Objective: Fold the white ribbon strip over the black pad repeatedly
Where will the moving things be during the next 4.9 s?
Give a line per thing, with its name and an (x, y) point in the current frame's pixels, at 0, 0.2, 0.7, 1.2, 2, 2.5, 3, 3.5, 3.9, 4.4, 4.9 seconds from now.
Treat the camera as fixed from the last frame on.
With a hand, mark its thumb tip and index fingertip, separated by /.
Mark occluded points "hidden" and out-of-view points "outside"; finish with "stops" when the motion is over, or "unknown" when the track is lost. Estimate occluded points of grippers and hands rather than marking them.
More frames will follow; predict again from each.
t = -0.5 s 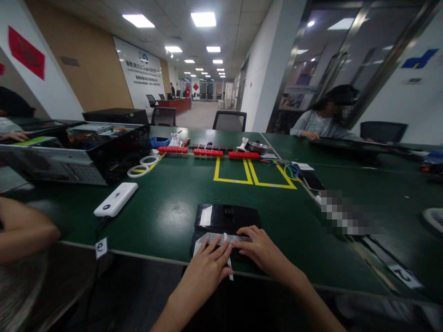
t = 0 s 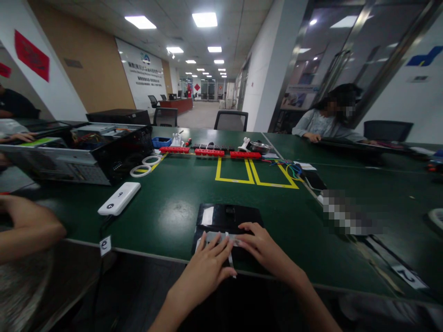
black glossy pad: (230, 227) (230, 227) (236, 229) (297, 226) (308, 227) (308, 227) (308, 227) (289, 228) (244, 231) (240, 229) (240, 229)
white ribbon strip: (228, 239) (228, 240) (234, 241) (301, 240) (309, 235) (323, 214) (334, 208) (330, 215) stops
left hand: (231, 267)/(236, 241) (204, 234)/(209, 219) (189, 226)/(193, 220) (190, 227)/(194, 222) (191, 227)/(194, 222) (191, 227)/(194, 222) (191, 227)/(194, 222) (191, 227)/(194, 222) (202, 244)/(204, 224) (204, 251)/(207, 228) (201, 244)/(204, 228)
right hand: (242, 241)/(234, 237) (243, 222)/(233, 219) (208, 245)/(205, 224) (270, 234)/(265, 216) (323, 242)/(324, 234) (335, 228)/(341, 224) (332, 225)/(332, 216) (276, 231)/(276, 217) (227, 236)/(230, 218) (271, 220)/(274, 211) (327, 224)/(328, 221)

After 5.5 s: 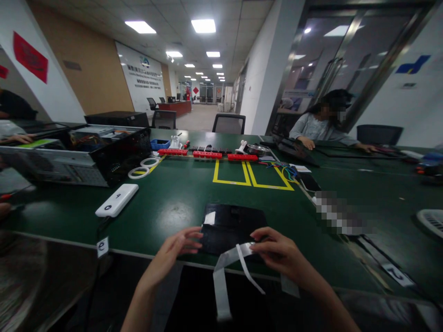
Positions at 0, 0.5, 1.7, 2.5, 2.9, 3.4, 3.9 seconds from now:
black glossy pad: (236, 230) (236, 230) (236, 230) (236, 230) (236, 230) (238, 228) (287, 225)
white ribbon strip: (239, 251) (234, 253) (236, 237) (235, 238) (235, 237) (238, 238) (292, 234)
left hand: (185, 233)/(200, 228) (221, 253)/(223, 235) (218, 231)/(223, 228) (242, 269)/(243, 249) (209, 235)/(214, 223) (185, 228)/(188, 222) (186, 228)/(188, 223)
right hand: (263, 252)/(251, 251) (258, 259)/(248, 263) (243, 242)/(244, 238) (257, 225)/(252, 223) (255, 215)/(247, 213) (214, 248)/(210, 225) (272, 243)/(264, 219)

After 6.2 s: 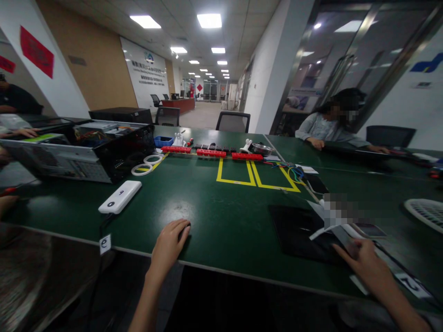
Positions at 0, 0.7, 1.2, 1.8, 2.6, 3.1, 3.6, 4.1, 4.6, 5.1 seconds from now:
black glossy pad: (308, 232) (308, 232) (292, 232) (246, 234) (235, 230) stops
white ribbon strip: (334, 225) (341, 224) (341, 224) (341, 224) (339, 226) (298, 206) (230, 235) stops
left hand: (189, 228)/(191, 223) (189, 228)/(191, 223) (189, 228)/(192, 223) (215, 259)/(219, 239) (201, 251)/(205, 233) (200, 228)/(204, 219) (217, 236)/(221, 226) (229, 264)/(234, 244) (228, 266)/(235, 247) (216, 240)/(222, 228)
right hand: (337, 242)/(349, 242) (331, 242)/(318, 232) (281, 231)/(278, 221) (230, 233)/(232, 218) (342, 237)/(353, 241) (316, 223)/(313, 216) (245, 242)/(237, 234) (246, 244)/(239, 240) (246, 245)/(237, 240) (247, 239)/(237, 234)

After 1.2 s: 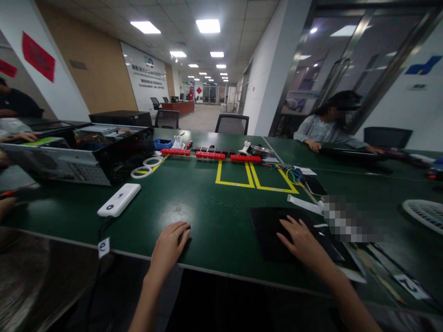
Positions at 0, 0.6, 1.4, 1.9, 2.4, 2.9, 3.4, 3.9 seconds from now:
black glossy pad: (291, 233) (245, 236) (233, 233) stops
white ribbon strip: (335, 226) (335, 226) (336, 227) (294, 207) (228, 237) stops
left hand: (188, 231)/(191, 226) (214, 261)/(218, 241) (200, 254)/(204, 235) (199, 230)/(203, 221) (215, 238)/(220, 228) (227, 267)/(233, 247) (227, 269)/(233, 250) (214, 242)/(220, 231)
right hand: (279, 233)/(276, 223) (229, 235)/(231, 220) (340, 238)/(351, 242) (314, 225)/(310, 217) (244, 244)/(236, 236) (245, 247)/(237, 242) (245, 247)/(235, 242) (246, 241)/(236, 236)

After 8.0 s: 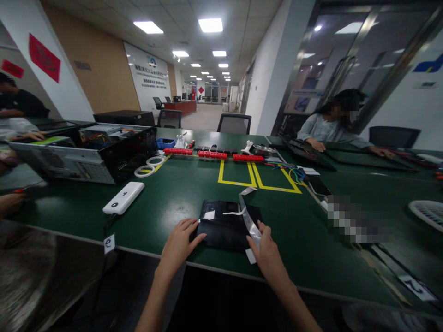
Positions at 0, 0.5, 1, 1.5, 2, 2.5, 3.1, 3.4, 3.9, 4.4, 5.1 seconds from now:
black glossy pad: (231, 225) (231, 226) (231, 226) (231, 226) (231, 226) (231, 226) (231, 226) (231, 226) (238, 226) (298, 231) (310, 235)
white ribbon strip: (246, 215) (238, 205) (227, 224) (232, 226) (227, 229) (227, 230) (227, 230) (227, 229) (235, 232) (302, 240) (313, 241)
left hand: (203, 234)/(202, 223) (200, 230)/(201, 225) (198, 233)/(194, 214) (199, 231)/(202, 224) (200, 228)/(202, 227) (234, 256)/(235, 239) (233, 254)/(235, 239) (210, 232)/(214, 217) (191, 226)/(193, 220) stops
right hand: (251, 234)/(256, 226) (259, 222)/(260, 220) (255, 232)/(251, 229) (256, 232)/(253, 228) (251, 233)/(245, 229) (251, 233)/(245, 230) (252, 230)/(247, 223) (238, 215)/(230, 212) (214, 238)/(210, 220) (281, 240)/(272, 224) (323, 240)/(315, 227)

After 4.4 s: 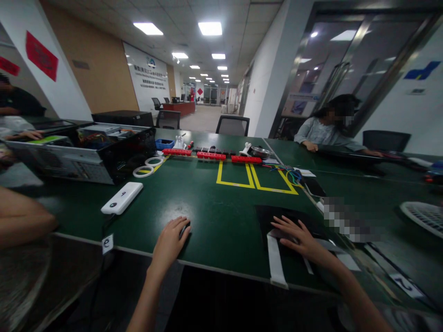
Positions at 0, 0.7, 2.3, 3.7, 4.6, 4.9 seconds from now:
black glossy pad: (294, 231) (306, 234) hidden (232, 232) stops
white ribbon strip: (298, 239) (308, 240) (340, 221) (340, 221) (273, 208) (234, 260)
left hand: (189, 227)/(191, 221) (189, 227)/(191, 221) (189, 227)/(191, 220) (196, 237)/(198, 223) (189, 229)/(193, 213) (209, 255)/(211, 235)
right hand: (278, 240)/(270, 224) (317, 239)/(311, 227) unknown

